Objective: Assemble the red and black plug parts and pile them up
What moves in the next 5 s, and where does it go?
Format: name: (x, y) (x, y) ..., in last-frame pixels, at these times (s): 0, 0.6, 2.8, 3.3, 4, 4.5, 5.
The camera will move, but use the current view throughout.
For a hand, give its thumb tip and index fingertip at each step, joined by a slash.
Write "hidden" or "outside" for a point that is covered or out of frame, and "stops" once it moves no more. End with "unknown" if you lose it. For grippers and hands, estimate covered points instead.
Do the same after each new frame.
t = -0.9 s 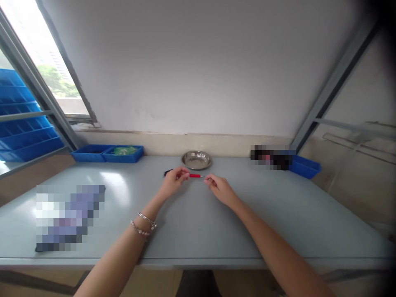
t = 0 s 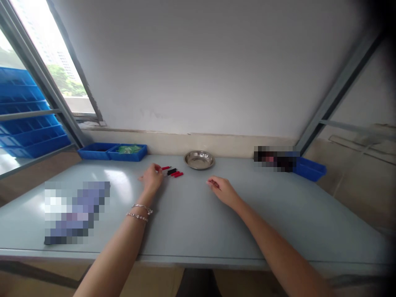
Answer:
left hand: (161, 169)/(161, 170) (160, 173)/(162, 173) (159, 174)/(163, 171) (159, 174)/(163, 172) (162, 173)/(163, 170) (175, 176)/(176, 174) (176, 179)/(175, 178)

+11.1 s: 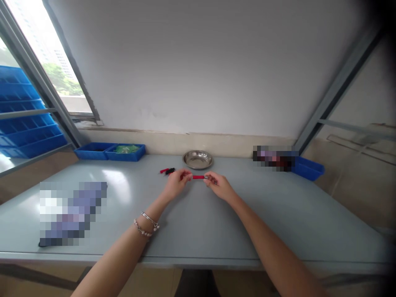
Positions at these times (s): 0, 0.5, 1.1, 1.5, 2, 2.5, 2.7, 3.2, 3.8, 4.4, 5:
left hand: (191, 175)/(191, 178) (192, 176)/(192, 175) (192, 174)/(192, 174) (194, 174)/(189, 185) (194, 176)/(192, 182) (191, 173)/(189, 179) (191, 174)/(190, 179) (194, 177)/(193, 181) (195, 177)/(188, 186) (194, 175)/(188, 187) (197, 177)/(197, 181)
right hand: (205, 180)/(203, 180) (206, 181)/(204, 183) (206, 181)/(206, 186) (206, 181)/(205, 186) (206, 184)/(209, 190) (203, 183)/(203, 180) (205, 182)/(202, 179) (206, 178)/(207, 187) (206, 179)/(212, 187) (206, 179)/(210, 188) (209, 169)/(212, 182)

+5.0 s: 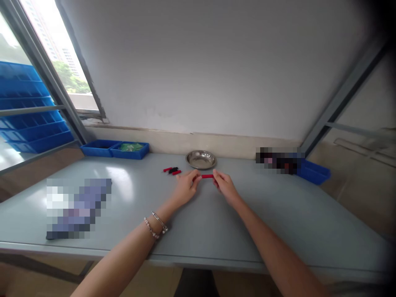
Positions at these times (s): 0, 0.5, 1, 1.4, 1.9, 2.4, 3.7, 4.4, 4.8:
left hand: (201, 177)/(201, 181) (201, 180)/(201, 184) (201, 174)/(196, 185) (197, 170)/(190, 183) (196, 171)/(192, 183) (198, 172)/(191, 184) (197, 174)/(193, 184) stops
right hand: (213, 170)/(215, 182) (212, 172)/(218, 183) (213, 171)/(218, 181) (210, 177)/(211, 182) (211, 178)/(208, 178) (211, 179)/(208, 180) stops

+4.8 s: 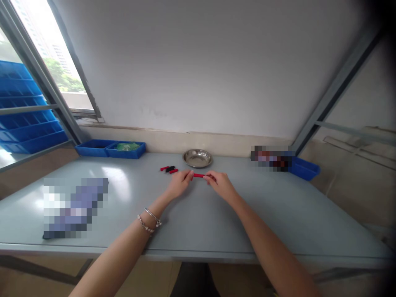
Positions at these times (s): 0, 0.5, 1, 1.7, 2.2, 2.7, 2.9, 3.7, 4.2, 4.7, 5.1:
left hand: (194, 172)/(191, 182) (193, 172)/(191, 182) (193, 172)/(190, 182) (194, 172)/(193, 178) (194, 172)/(193, 176) (194, 171)/(191, 180) (194, 172)/(194, 174) (194, 172)/(194, 172) (194, 172)/(192, 176) (194, 171)/(190, 180) (194, 172)/(193, 174)

